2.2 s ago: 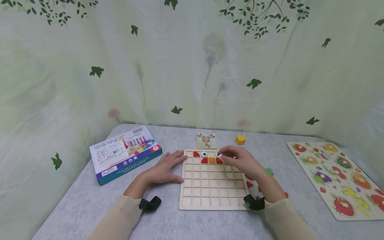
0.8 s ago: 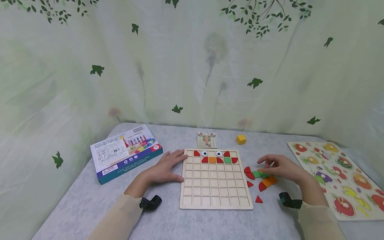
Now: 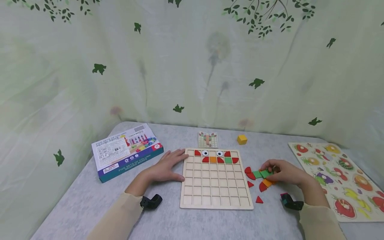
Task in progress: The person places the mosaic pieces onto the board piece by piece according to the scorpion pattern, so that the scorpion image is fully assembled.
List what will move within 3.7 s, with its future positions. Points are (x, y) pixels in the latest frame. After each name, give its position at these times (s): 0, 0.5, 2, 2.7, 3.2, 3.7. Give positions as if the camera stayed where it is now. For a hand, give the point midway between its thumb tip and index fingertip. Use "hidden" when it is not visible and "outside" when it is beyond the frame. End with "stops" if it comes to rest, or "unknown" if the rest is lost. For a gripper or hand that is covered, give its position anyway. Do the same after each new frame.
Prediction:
green square mosaic tile: (265, 174) (264, 173) (247, 159) (223, 161) (204, 155) (199, 156)
right hand: (257, 174) (256, 173) (240, 160) (217, 162) (197, 156) (192, 157)

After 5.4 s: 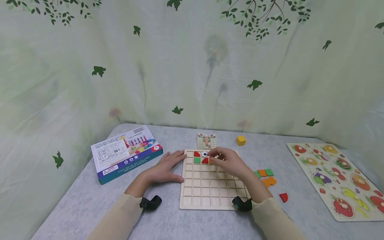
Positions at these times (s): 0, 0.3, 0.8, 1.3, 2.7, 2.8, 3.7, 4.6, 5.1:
red quarter-circle mosaic tile: (247, 171) (247, 171) (247, 171) (247, 171) (247, 170) (247, 170) (246, 165) (243, 163) (234, 160)
right hand: (203, 158) (213, 159) (229, 156) (238, 161) (240, 170) (240, 170) (240, 162) (234, 160) (228, 159)

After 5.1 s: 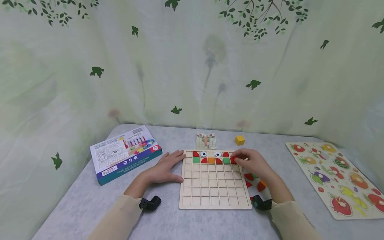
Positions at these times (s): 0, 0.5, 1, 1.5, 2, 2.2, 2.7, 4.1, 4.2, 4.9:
red quarter-circle mosaic tile: (233, 159) (220, 155) (205, 154) (194, 156) (190, 158) stops
right hand: (227, 158) (213, 154) (199, 155) (189, 154) (185, 155) (184, 156) (184, 156) (204, 154) (211, 155) (235, 159)

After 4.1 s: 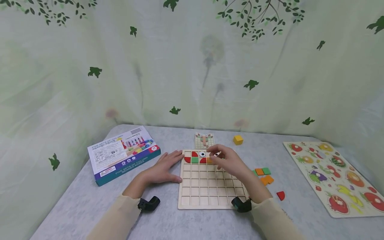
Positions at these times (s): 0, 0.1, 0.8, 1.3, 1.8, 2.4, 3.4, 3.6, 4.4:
orange square mosaic tile: (259, 171) (259, 171) (259, 171) (259, 171) (259, 171) (259, 171) (251, 163) (245, 161) (214, 164)
right hand: (202, 154) (209, 155) (233, 159) (243, 165) (250, 172) (251, 172) (243, 164) (238, 162) (209, 165)

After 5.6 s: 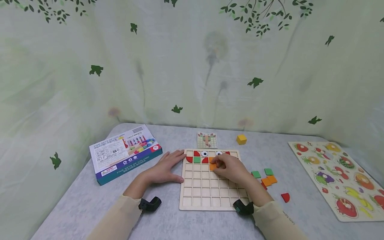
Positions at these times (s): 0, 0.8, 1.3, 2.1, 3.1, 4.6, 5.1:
green square mosaic tile: (256, 174) (256, 174) (256, 174) (256, 174) (256, 174) (245, 161) (230, 160)
right hand: (207, 167) (207, 169) (219, 167) (243, 167) (247, 175) (238, 162) (222, 161)

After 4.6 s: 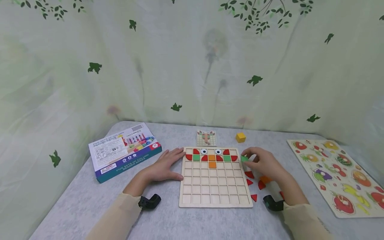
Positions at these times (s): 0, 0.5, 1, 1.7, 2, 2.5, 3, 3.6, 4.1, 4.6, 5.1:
green square mosaic tile: (244, 159) (229, 158) (216, 159) (207, 163) stops
right hand: (237, 160) (222, 159) (209, 161) (200, 165) (199, 165) (200, 165) (200, 164) (207, 166) (226, 163) (240, 160) (252, 164)

